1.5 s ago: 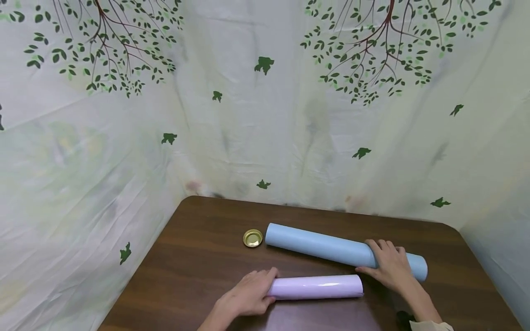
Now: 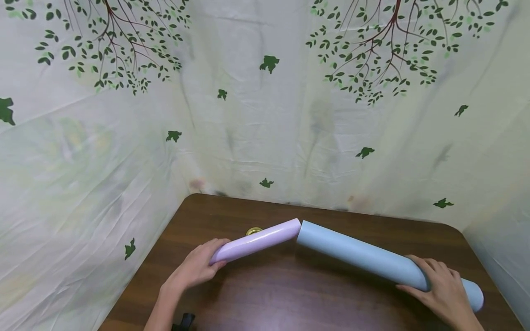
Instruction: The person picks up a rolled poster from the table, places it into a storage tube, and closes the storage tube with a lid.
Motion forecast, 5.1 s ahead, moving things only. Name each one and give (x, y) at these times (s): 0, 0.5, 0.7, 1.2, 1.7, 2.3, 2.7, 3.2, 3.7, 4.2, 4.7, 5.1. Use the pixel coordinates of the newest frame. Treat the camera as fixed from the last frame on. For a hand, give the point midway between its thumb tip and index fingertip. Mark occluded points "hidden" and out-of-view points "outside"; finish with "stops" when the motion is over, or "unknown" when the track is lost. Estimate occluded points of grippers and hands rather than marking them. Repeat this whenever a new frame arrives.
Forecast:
rolled lilac poster: (253, 243) (255, 248) (258, 248) (269, 251) (272, 250) (270, 249) (270, 246) (263, 247) (260, 249) stops
light blue storage tube: (383, 263) (378, 263) (376, 264) (371, 263) (367, 261) (365, 261) (366, 259) (357, 259) (354, 260) (351, 262) (348, 262) (359, 259)
left hand: (221, 252) (218, 251) (220, 249) (229, 250) (236, 249) (240, 247) (240, 244) (240, 246) (247, 248) (250, 250) (253, 251) (234, 228)
right hand: (393, 270) (389, 270) (387, 270) (381, 268) (378, 266) (376, 264) (376, 263) (369, 263) (366, 264) (362, 264) (360, 264) (370, 263)

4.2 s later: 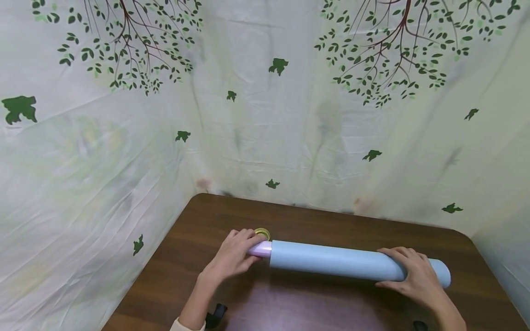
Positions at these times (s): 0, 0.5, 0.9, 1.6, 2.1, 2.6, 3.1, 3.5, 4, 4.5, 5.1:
rolled lilac poster: (264, 249) (263, 252) (265, 248) (271, 242) (272, 241) (273, 241) (274, 245) (274, 245) (276, 244) hidden hidden
light blue storage tube: (357, 264) (354, 264) (365, 262) (373, 259) (371, 258) (370, 258) (366, 258) (363, 260) (364, 260) (366, 258) (371, 256)
left hand: (256, 249) (259, 251) (241, 227) (245, 231) (247, 232) (252, 234) (264, 241) (269, 244) (270, 244) (263, 239) (248, 235)
right hand: (368, 267) (366, 267) (376, 266) (385, 264) unknown

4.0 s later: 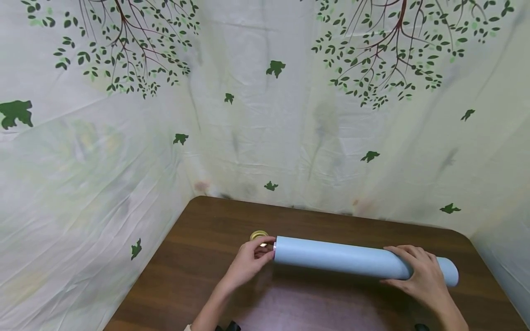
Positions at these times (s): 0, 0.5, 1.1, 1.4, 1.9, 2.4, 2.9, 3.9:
round gold lid: (259, 237) (259, 237) (259, 237) (258, 236) (258, 230) (273, 234) stops
left hand: (269, 246) (262, 242) (247, 237) (255, 238) (259, 230) (269, 235) (275, 236) (272, 238)
right hand: (375, 265) (377, 264) (382, 263) (381, 264) (386, 262) (383, 262) (380, 263) (374, 267)

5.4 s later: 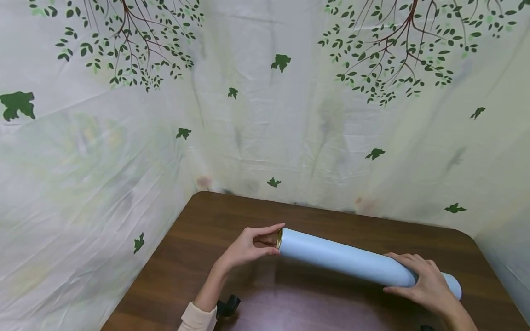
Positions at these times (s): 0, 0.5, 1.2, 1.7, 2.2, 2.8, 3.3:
light blue storage tube: (366, 265) (367, 268) (363, 267) (364, 269) (355, 274) (353, 268) (353, 269)
left hand: (274, 239) (276, 242) (272, 239) (273, 240) (268, 250) stops
right hand: (375, 271) (373, 273) (370, 271) (370, 275) (363, 277) (361, 271) (363, 272)

